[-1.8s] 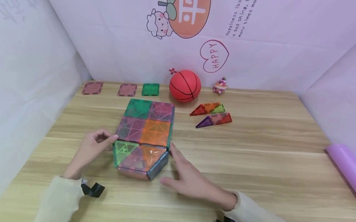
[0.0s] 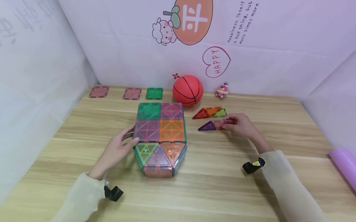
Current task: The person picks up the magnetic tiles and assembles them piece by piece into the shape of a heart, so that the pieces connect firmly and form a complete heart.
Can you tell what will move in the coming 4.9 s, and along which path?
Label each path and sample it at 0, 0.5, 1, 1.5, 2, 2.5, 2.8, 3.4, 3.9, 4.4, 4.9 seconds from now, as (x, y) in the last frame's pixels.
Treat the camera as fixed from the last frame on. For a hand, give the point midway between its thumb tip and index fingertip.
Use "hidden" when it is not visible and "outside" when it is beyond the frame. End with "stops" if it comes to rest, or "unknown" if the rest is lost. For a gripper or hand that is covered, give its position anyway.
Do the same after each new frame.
purple, pink and red triangle tile strip: (217, 125) (219, 139) (219, 149) (218, 149) (217, 151) (216, 158) (223, 165) stops
red, orange and green triangle tile strip: (211, 112) (211, 112) (211, 112) (211, 112) (211, 112) (211, 112) (211, 112) (211, 112) (208, 112) (222, 129) (222, 146)
pink square magnetic tile: (132, 94) (132, 94) (134, 93) (132, 97) (127, 83) (192, 132) (209, 152) stops
left hand: (140, 131) (131, 111) (138, 95) (141, 97) (138, 81) (203, 135) (219, 153) (215, 154) stops
right hand: (226, 125) (228, 140) (228, 152) (228, 152) (225, 152) (225, 160) (229, 168) (228, 168) (218, 109) (233, 129) (230, 149)

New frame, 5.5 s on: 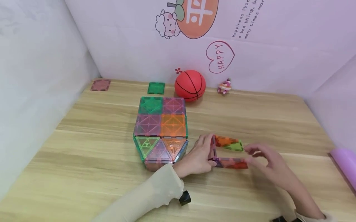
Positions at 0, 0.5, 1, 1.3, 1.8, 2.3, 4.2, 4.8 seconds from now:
green square magnetic tile: (156, 88) (156, 88) (156, 88) (158, 89) (158, 92) (165, 74) (231, 151) (231, 151)
pink square magnetic tile: (101, 85) (101, 85) (101, 85) (101, 85) (101, 85) (101, 85) hidden (112, 102)
right hand: (247, 154) (243, 169) (245, 169) (248, 170) (247, 169) (242, 168) (247, 172) (247, 172)

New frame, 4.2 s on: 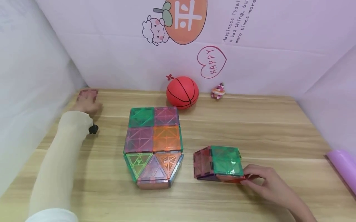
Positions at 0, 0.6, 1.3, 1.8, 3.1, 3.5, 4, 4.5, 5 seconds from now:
purple, pink and red triangle tile strip: (224, 178) (223, 178) (224, 178) (228, 175) (214, 179) hidden hidden hidden hidden
red, orange and green triangle tile strip: hidden hidden hidden hidden hidden (215, 161) (217, 154) (227, 167) (228, 168)
pink square magnetic tile: (203, 162) (203, 162) (203, 162) (205, 162) (205, 163) (226, 178) (224, 177) hidden hidden
green square magnetic tile: (226, 160) (226, 160) (226, 160) (229, 158) (229, 152) (233, 152) (232, 153) (237, 154) (237, 155)
pink square magnetic tile: hidden (99, 113) (103, 116) (117, 103) (222, 133) (221, 134) (222, 128) (219, 137) (222, 145)
right hand: (245, 183) (244, 183) (244, 182) (249, 175) (213, 165) (237, 169) (232, 153) (244, 157) (241, 158)

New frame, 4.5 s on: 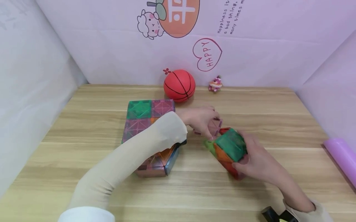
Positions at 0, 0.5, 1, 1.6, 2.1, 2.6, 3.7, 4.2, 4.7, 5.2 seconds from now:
large multicolored magnetic tile box: (148, 128) (148, 128) (148, 128) (148, 128) (148, 128) (148, 128) (169, 136) (176, 145) (191, 148) (198, 138)
red, orange and green triangle tile strip: (222, 157) (224, 159) (220, 154) (213, 140) (214, 118) (215, 118) (207, 120) (196, 110) (182, 113) (169, 116)
pink square magnetic tile: hidden hidden hidden (235, 155) (219, 139) (218, 140) (209, 143) hidden hidden hidden
green square magnetic tile: (231, 144) (231, 145) (228, 140) (223, 127) (226, 113) (228, 115) hidden hidden hidden hidden
pink square magnetic tile: (212, 127) (215, 135) (210, 133) (207, 122) hidden hidden hidden hidden hidden hidden
left hand: (220, 130) (219, 139) (189, 111) (128, 118) (133, 119) (134, 119) (154, 104) (148, 127) (158, 137) (160, 134)
right hand: (238, 147) (234, 147) (228, 141) (222, 128) (222, 117) (223, 118) (218, 134) (213, 120) (236, 137) (231, 127)

